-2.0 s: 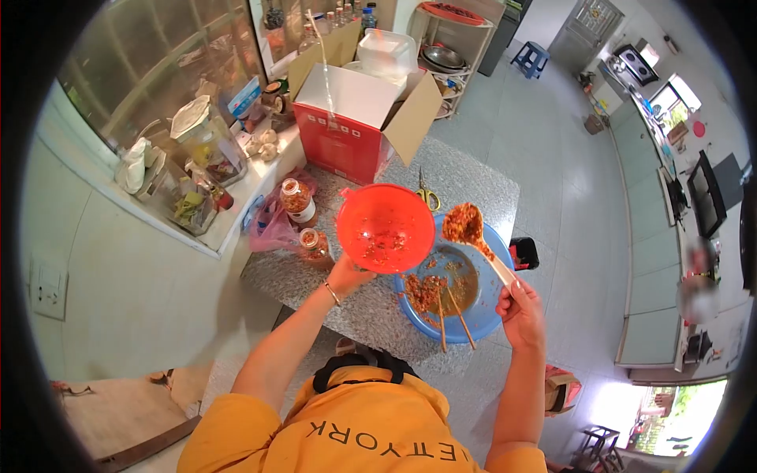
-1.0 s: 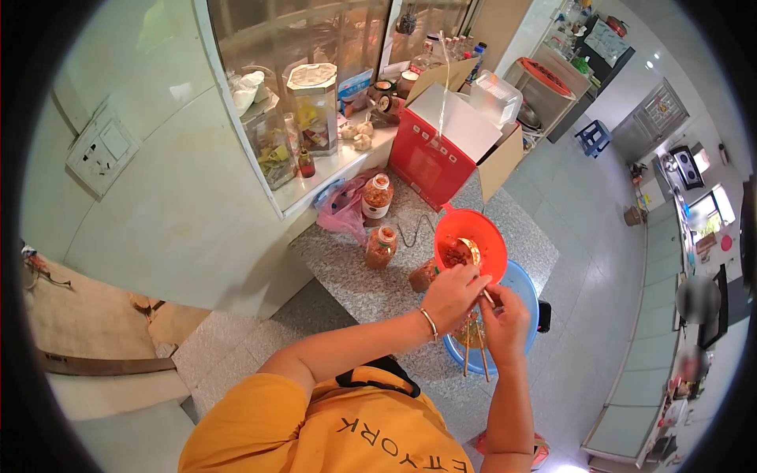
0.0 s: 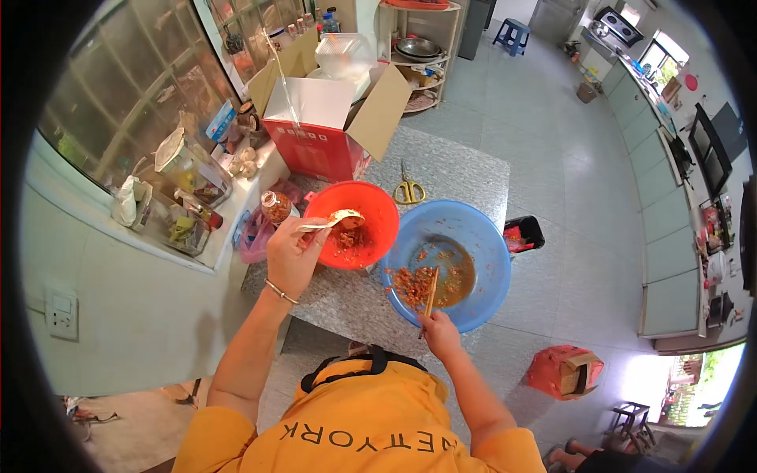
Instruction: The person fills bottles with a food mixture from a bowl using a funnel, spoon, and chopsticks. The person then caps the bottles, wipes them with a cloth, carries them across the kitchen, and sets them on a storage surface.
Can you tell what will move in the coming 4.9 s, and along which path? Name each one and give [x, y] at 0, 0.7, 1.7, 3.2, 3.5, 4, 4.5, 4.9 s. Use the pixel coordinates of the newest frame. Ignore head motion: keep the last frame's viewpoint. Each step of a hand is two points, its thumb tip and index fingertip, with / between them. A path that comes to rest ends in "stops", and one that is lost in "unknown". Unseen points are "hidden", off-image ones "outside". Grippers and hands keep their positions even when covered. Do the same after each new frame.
white spoon: [332, 220] [323, 216] [315, 211] [317, 222] stops
pair of wooden chopsticks: [431, 298] [440, 260] [422, 244] [384, 255] [385, 255] [382, 256] [379, 264] [379, 265]
left hand: [325, 231]/[323, 222] [311, 215]/[307, 212] [296, 206]/[295, 213] [301, 217]/[300, 225] [298, 218]/[298, 226] [295, 216]/[294, 225] [295, 215]/[295, 223] [300, 222]/[299, 227]
right hand: [426, 331]/[423, 316] [440, 259]/[443, 258] [454, 246]/[441, 252] [396, 260]/[395, 261] [395, 258]/[395, 259] [399, 259]/[393, 263] [392, 271]/[386, 270] [387, 267]/[387, 266]

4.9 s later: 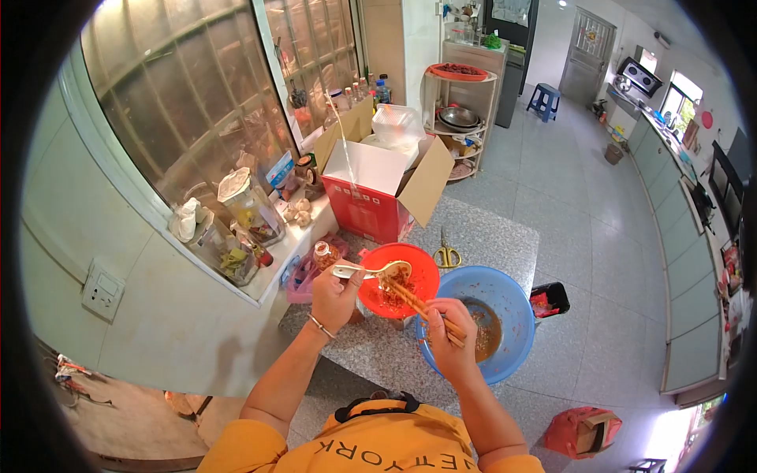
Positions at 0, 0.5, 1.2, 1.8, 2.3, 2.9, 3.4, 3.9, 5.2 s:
white spoon: [375, 272] [374, 273] [377, 271] [374, 274] [370, 299] [371, 306] [356, 300] [368, 306] [440, 340]
pair of wooden chopsticks: [425, 311] [435, 310] [431, 319] [431, 315] [411, 332] [436, 299] [436, 310] [432, 317] [515, 330]
left hand: [362, 271]/[360, 275] [362, 274]/[360, 277] [363, 273]/[362, 276] [358, 281]/[359, 278] [348, 332]/[360, 317] [348, 337]/[359, 327] [348, 324]/[350, 312] [348, 341]/[358, 330] [438, 339]/[436, 334]
right hand: [433, 312]/[432, 312] [437, 314]/[435, 312] [432, 321]/[432, 316] [440, 314]/[437, 314] [434, 341]/[431, 339] [461, 303]/[452, 305] [461, 319]/[451, 319] [456, 317]/[448, 317] [546, 343]/[535, 340]

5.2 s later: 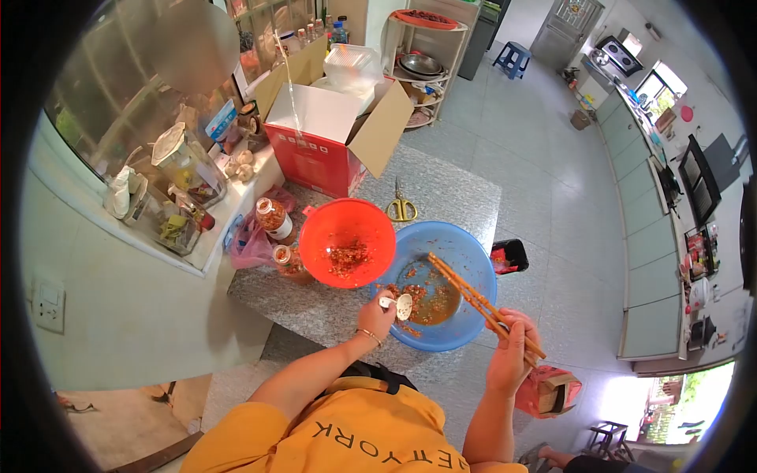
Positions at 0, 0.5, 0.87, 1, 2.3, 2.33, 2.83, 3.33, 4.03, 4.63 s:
red plastic funnel: [348, 242] [348, 242] [350, 250] [348, 250] [367, 239] [366, 234] [350, 217] [340, 227] hidden hidden
pair of wooden chopsticks: [485, 307] [451, 298] [437, 280] [446, 269] [362, 253] [360, 250] [357, 230] [373, 240] [435, 265] [360, 251]
left hand: [395, 305]/[393, 299] [368, 298]/[360, 292] [339, 287]/[314, 272] [349, 272]/[327, 253] [367, 254]/[364, 244] [366, 251]/[363, 241] [351, 231]/[351, 221] [348, 252]/[349, 242] unknown
right hand: [521, 323]/[508, 319] [476, 304]/[467, 306] [453, 278]/[448, 278] [455, 272]/[448, 273] [362, 242]/[364, 249] [364, 237]/[365, 245] [359, 215]/[361, 222] [385, 223]/[379, 229] [471, 258]/[456, 259] [362, 251]/[362, 247]

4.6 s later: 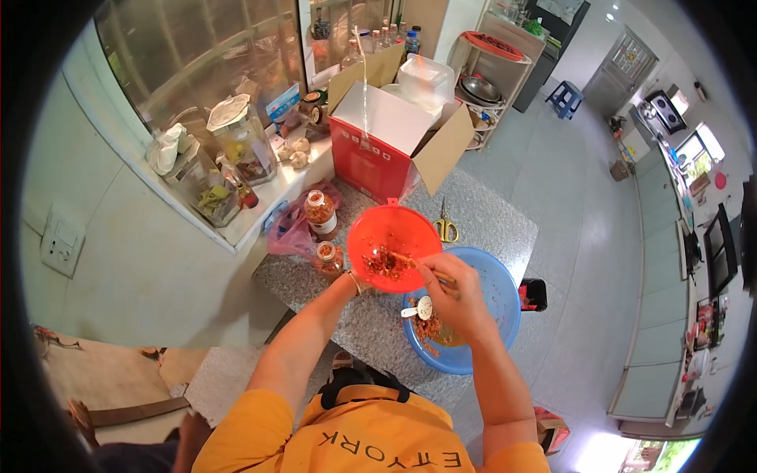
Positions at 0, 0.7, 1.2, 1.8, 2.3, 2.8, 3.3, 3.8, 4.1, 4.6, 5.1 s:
pair of wooden chopsticks: [423, 268] [424, 267] [419, 261] [411, 266] [407, 269] [423, 276] [408, 272] [429, 273] [424, 273] [429, 275] [431, 278]
right hand: [426, 269]/[425, 265] [436, 254]/[429, 259] [423, 251]/[422, 255] [409, 259]/[410, 260] [410, 262]/[409, 261] [429, 267]/[426, 269] [408, 262]/[409, 262] [439, 268]/[434, 268] [430, 266]/[427, 267] [436, 264]/[431, 267] [439, 270]/[433, 274]

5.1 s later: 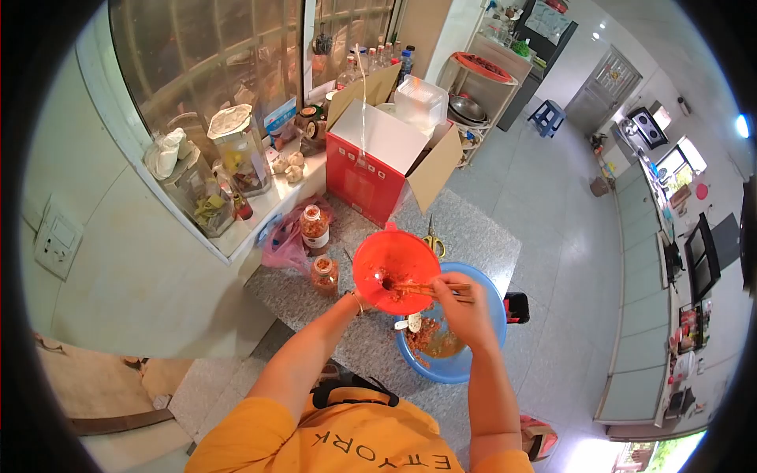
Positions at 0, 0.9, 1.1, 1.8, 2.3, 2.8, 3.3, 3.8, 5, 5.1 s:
pair of wooden chopsticks: [432, 290] [425, 281] [429, 282] [414, 275] [413, 278] [423, 286] [430, 284] [426, 289] [488, 364] [488, 369]
right hand: [440, 282]/[433, 286] [431, 279]/[429, 281] [430, 278]/[429, 280] [414, 264]/[415, 269] [407, 271]/[406, 272] [431, 272]/[428, 279] [436, 268]/[431, 274] [440, 278]/[433, 284] [508, 365]/[499, 365] [505, 367]/[497, 367]

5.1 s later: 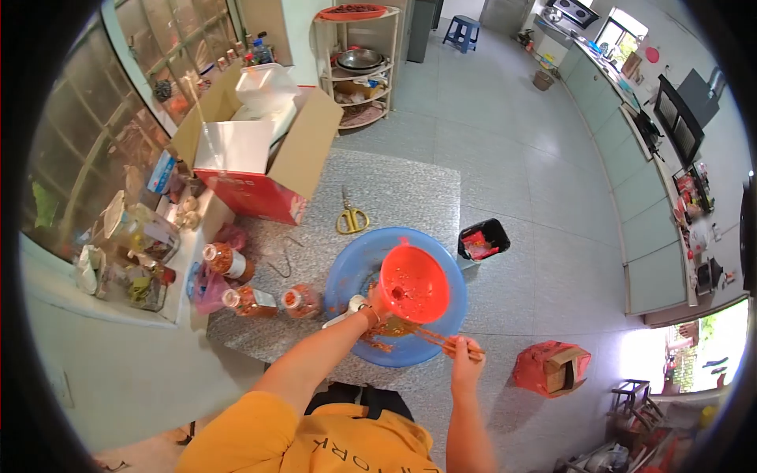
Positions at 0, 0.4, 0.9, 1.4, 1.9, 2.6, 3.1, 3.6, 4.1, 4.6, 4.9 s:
pair of wooden chopsticks: [446, 342] [452, 327] [442, 326] [431, 315] stops
bottle of chili mixture: [302, 302] [302, 302] [302, 302] [302, 302] [302, 302] [288, 300] [294, 313] [290, 315] [299, 304] [295, 337] [332, 390]
bottle of chili mixture: [251, 303] [251, 303] [251, 303] [251, 303] [251, 303] [249, 303] [254, 299] [261, 319] [251, 317] [230, 341] [253, 385]
left hand: [407, 301]/[402, 282] [414, 297]/[402, 283] [388, 299]/[387, 283] [339, 367]/[337, 347] [284, 348]/[271, 328] [251, 323]/[222, 299] [258, 316]/[240, 283] [264, 334]/[251, 308] [256, 327]/[241, 303] [234, 354]/[219, 328] [260, 402]/[248, 380]
right hand: [462, 337]/[454, 339] [461, 322]/[456, 323] [451, 321]/[452, 319] [440, 347]/[449, 340] [295, 310]/[292, 276] [270, 313]/[275, 289] [277, 328]/[283, 300] [276, 328]/[282, 304] [281, 313]/[294, 290] [276, 351]/[288, 324] [307, 406]/[322, 386]

